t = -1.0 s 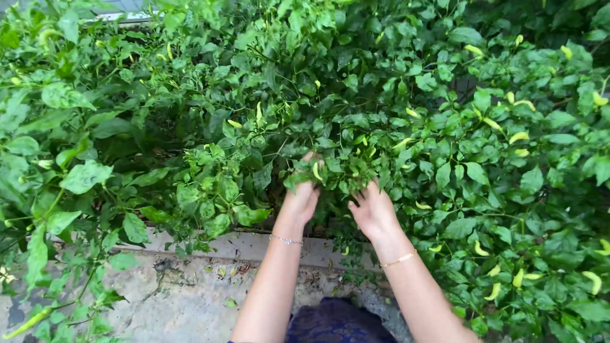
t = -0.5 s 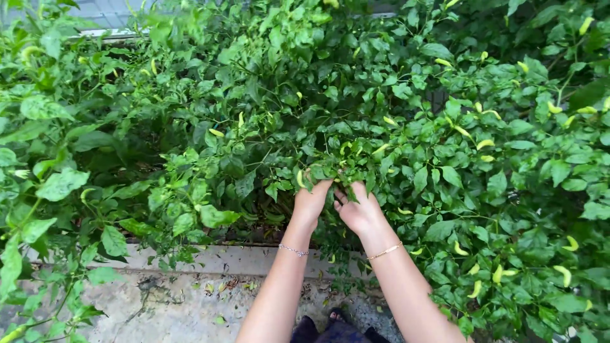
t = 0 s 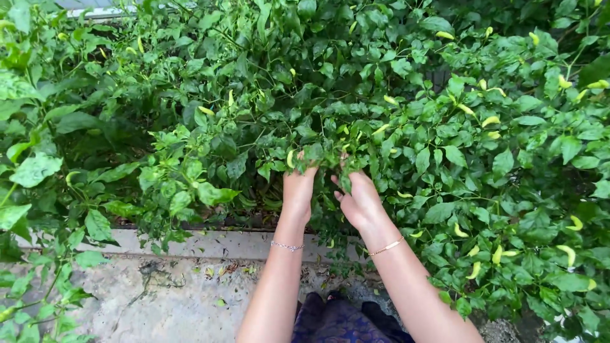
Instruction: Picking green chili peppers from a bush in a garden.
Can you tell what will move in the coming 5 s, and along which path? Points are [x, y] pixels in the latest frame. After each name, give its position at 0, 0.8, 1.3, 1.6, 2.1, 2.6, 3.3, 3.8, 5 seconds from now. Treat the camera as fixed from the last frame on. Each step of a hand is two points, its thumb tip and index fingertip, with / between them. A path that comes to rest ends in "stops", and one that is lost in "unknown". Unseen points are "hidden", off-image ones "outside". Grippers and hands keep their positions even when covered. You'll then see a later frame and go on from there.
leafy chili plant branch: [335, 152] [341, 159] [344, 156] [352, 155] [356, 153] [371, 126] [365, 125] [358, 153] [365, 144]
left hand: [318, 159]/[307, 152] [330, 177]/[325, 165] [339, 176]/[326, 160] [346, 172]/[338, 158] [345, 173]/[329, 158] [341, 145]/[356, 117] [349, 142]/[353, 129] [326, 175]/[321, 167] [351, 161]/[340, 150]
right hand: [345, 172]/[342, 161] [344, 173]/[348, 161] [363, 168]/[361, 163] [360, 171]/[363, 164] [381, 167]/[386, 162] [380, 149]/[394, 131] [380, 149]/[389, 127] [387, 158]/[393, 144] [391, 157]/[400, 141]

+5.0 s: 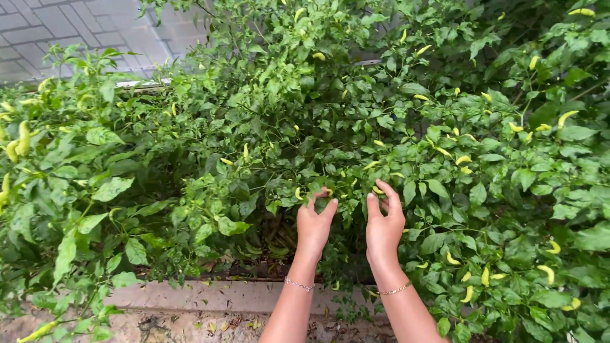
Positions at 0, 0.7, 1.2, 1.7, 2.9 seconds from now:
leafy chili plant branch: [347, 185] [376, 177] [399, 169] [400, 164] [395, 170]
left hand: [335, 200]/[326, 191] [369, 203]/[370, 187] [370, 189]/[375, 176] [387, 187]/[385, 171] [366, 183]/[368, 163]
right hand: [370, 196]/[377, 181] [385, 187]/[397, 169] [368, 205]/[376, 194] [381, 200]/[388, 187] [373, 196]/[381, 188]

